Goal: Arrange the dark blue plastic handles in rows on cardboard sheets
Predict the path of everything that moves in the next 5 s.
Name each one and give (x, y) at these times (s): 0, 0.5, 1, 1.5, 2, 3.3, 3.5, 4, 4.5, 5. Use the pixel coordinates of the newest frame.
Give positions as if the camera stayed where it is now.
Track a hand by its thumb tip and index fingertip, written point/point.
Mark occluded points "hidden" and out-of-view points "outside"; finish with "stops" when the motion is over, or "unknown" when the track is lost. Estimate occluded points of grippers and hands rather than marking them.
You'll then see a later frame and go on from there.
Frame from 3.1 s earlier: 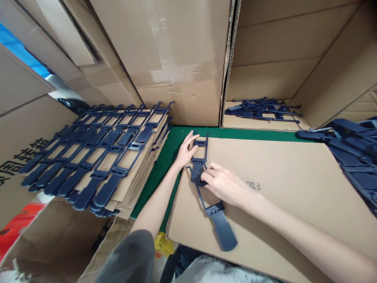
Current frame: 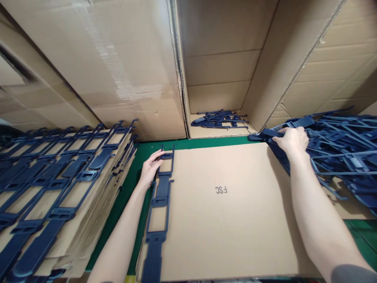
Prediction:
dark blue plastic handle: (289, 137) (299, 120) (271, 119) (271, 132) (244, 130) (195, 190) (193, 186) (185, 186) (201, 187) (200, 173)
dark blue plastic handle: hidden hidden (242, 142) (235, 143) (224, 143) stops
right hand: (273, 137)/(279, 132) (288, 116)/(290, 112) (266, 107)/(282, 94) (261, 115)/(270, 120) (242, 123)/(258, 120) (206, 175)/(201, 178) (201, 171)/(194, 167) (198, 169)/(193, 170) (193, 182)/(194, 177) (203, 164)/(200, 164)

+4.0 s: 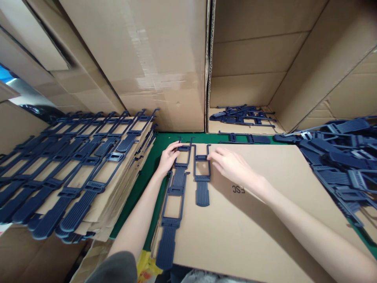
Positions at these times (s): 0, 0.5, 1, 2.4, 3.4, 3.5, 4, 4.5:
dark blue plastic handle: (202, 178) (218, 181) (219, 167) (201, 170) stops
dark blue plastic handle: (250, 138) (250, 138) (250, 138) (251, 140) (263, 121) (266, 122) (245, 153) (231, 169)
right hand: (215, 163)/(209, 163) (209, 175)/(209, 171) (221, 159)/(218, 158) (249, 141)/(248, 144) (275, 119)/(265, 114) (285, 114)/(271, 110) (247, 139)/(244, 138) (238, 155)/(235, 154)

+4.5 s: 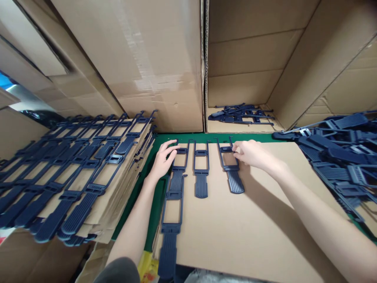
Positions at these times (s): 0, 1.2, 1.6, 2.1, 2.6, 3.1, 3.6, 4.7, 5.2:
dark blue plastic handle: (231, 168) (232, 168) (232, 168) (232, 168) (232, 169) (228, 187) (211, 209) (213, 201) (210, 212)
left hand: (176, 151)/(182, 148) (186, 163)/(193, 155) (187, 164)/(193, 152) (188, 163)/(192, 152) (187, 161)/(191, 151) (183, 159)/(190, 153) (183, 161)/(191, 157) (190, 167)/(189, 165) (191, 165)/(190, 166)
right hand: (237, 154)/(234, 153) (188, 209)/(177, 201) (199, 184)/(197, 169) (195, 185)/(192, 168) (229, 155)/(225, 149) (221, 163)/(219, 162) (207, 179)/(193, 175) (207, 175)/(200, 173) (203, 184)/(201, 184)

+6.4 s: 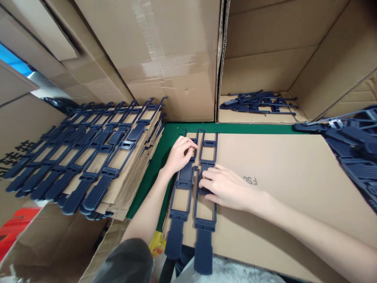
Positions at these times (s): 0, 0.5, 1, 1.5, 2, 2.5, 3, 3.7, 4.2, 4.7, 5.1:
dark blue plastic handle: hidden hidden hidden (356, 132) (355, 126) (320, 100) (264, 140) (254, 159) (245, 156) (242, 159) (228, 162)
left hand: (193, 147)/(198, 150) (199, 152)/(206, 152) (216, 172)/(221, 153) unknown
right hand: (208, 195)/(207, 190) (213, 174)/(215, 168) (319, 128)/(329, 122) (331, 133)/(340, 124) (334, 121)/(335, 112) (321, 93)/(365, 45) (279, 156)/(280, 150) (238, 144)/(237, 140) (255, 131)/(250, 131) (241, 150)/(237, 151) (228, 155)/(224, 159)

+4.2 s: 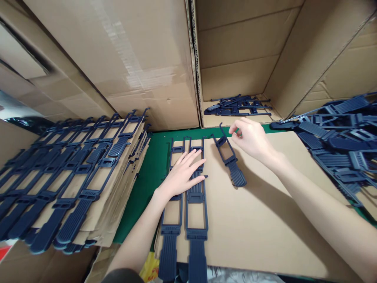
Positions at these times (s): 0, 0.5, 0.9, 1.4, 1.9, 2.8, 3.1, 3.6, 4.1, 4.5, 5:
dark blue plastic handle: (230, 160) (229, 163) (216, 168) (220, 167) (220, 167) (219, 167) stops
dark blue plastic handle: hidden hidden hidden hidden hidden hidden hidden hidden hidden (314, 119) (256, 113)
right hand: (236, 135)/(232, 136) (227, 154)/(224, 155) (215, 161)/(212, 165) (282, 119)/(286, 118) (304, 125)/(309, 120) (220, 154)/(219, 156) (221, 151)/(220, 152) unknown

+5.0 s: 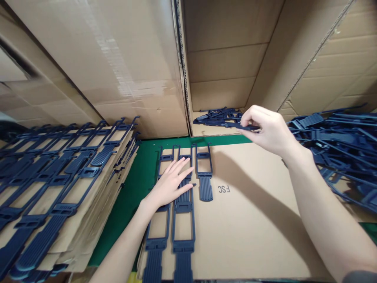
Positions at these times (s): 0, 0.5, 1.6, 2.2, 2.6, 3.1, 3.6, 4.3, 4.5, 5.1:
dark blue plastic handle: (237, 126) (234, 136) (243, 206) (242, 247) (237, 248) (216, 236) (224, 240) (214, 239) stops
right hand: (243, 129)/(243, 129) (244, 137)/(243, 139) (241, 183)/(237, 175) (219, 212)/(210, 206) (221, 215)/(214, 210) (215, 203)/(211, 197) (218, 208)/(212, 200) (211, 208)/(204, 201) (211, 210)/(205, 196) (211, 209)/(206, 194)

